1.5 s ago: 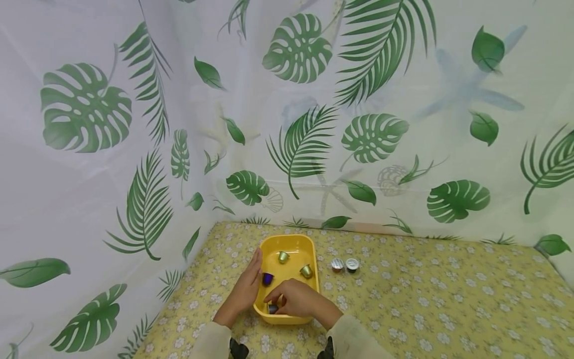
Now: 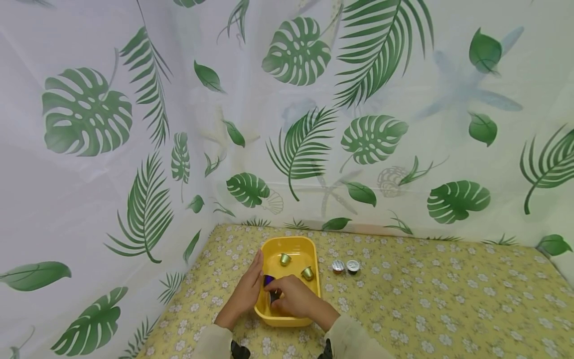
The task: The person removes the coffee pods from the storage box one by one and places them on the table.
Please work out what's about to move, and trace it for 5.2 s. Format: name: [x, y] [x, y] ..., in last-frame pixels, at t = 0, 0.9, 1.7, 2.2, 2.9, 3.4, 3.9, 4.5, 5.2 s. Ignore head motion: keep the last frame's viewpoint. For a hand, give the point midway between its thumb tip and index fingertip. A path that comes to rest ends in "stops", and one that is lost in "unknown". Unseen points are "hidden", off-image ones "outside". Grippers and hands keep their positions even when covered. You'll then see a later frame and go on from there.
dark coffee pod with silver lid: [274, 297] [283, 288] [296, 288] [311, 283] [325, 277] [332, 280] [336, 279] stops
right hand: [278, 289] [289, 279] [301, 279] [315, 274] [329, 269] [335, 271] stops

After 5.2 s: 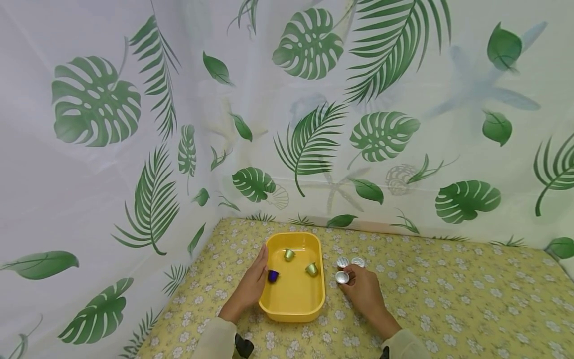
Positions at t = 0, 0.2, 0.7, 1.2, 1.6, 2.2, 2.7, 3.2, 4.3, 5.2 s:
green coffee pod with silver lid: [312, 269] [312, 269] [312, 269] [312, 269] [312, 269] [312, 269] hidden hidden hidden [294, 283]
right hand: [344, 269] [344, 270] [347, 271] [342, 272] [331, 265] [310, 264] [307, 263] [305, 268] [307, 271] [304, 274]

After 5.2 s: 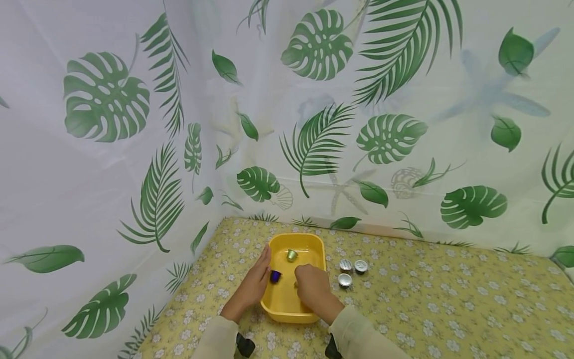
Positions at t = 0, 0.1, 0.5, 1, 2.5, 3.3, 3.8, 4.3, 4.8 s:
green coffee pod with silver lid: [297, 284] [297, 284] [298, 285] [297, 286] [301, 278] [308, 282] [316, 283] [325, 285] [335, 287]
right hand: [306, 275] [306, 275] [308, 275] [307, 275] [306, 272] [314, 273] [321, 274] [329, 277] [339, 276]

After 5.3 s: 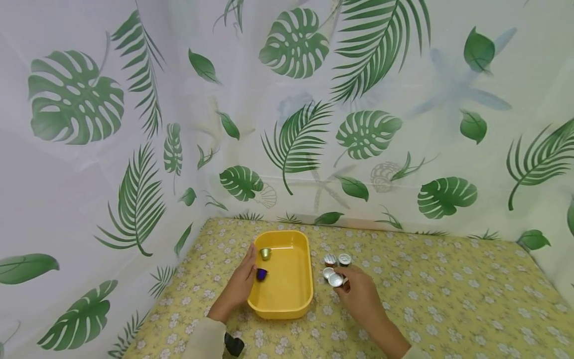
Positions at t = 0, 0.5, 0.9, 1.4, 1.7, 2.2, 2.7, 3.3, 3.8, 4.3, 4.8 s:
green coffee pod with silver lid: [336, 280] [345, 279] [349, 278] [348, 276] stops
right hand: [337, 271] [346, 272] [349, 270] [347, 268] [347, 268] [346, 266] [345, 266] [345, 266] [345, 267] [345, 268] [350, 269]

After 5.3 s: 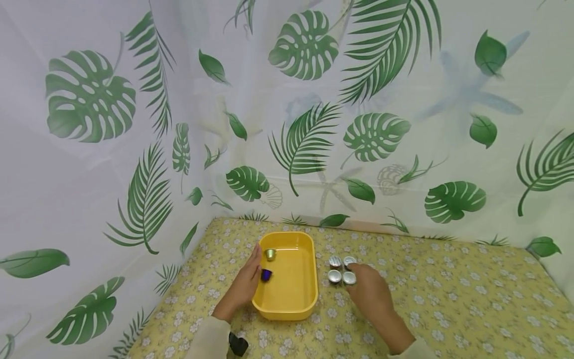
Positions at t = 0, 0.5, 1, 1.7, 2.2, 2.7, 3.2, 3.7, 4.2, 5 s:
right hand: [350, 270] [332, 270] [319, 264] [304, 263] [298, 260] [291, 262] [285, 262] [284, 261] [281, 259] [275, 264]

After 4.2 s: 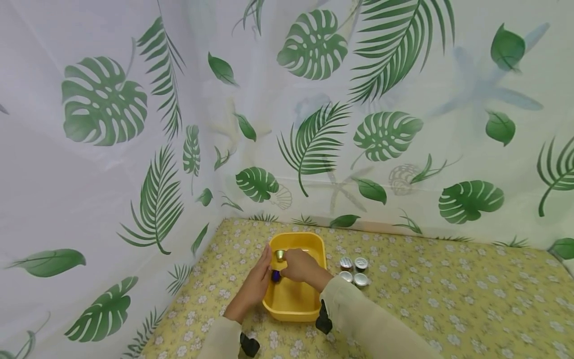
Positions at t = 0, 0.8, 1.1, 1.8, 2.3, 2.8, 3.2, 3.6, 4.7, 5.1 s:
purple coffee pod: [276, 276] [276, 276] [276, 276] [276, 277] [276, 280] [280, 283] [285, 283] [290, 282] [299, 278] [306, 278]
right hand: [291, 260] [284, 265] [284, 269] [285, 274] [287, 274] [291, 275] [293, 275] [295, 275] [304, 272] [309, 273]

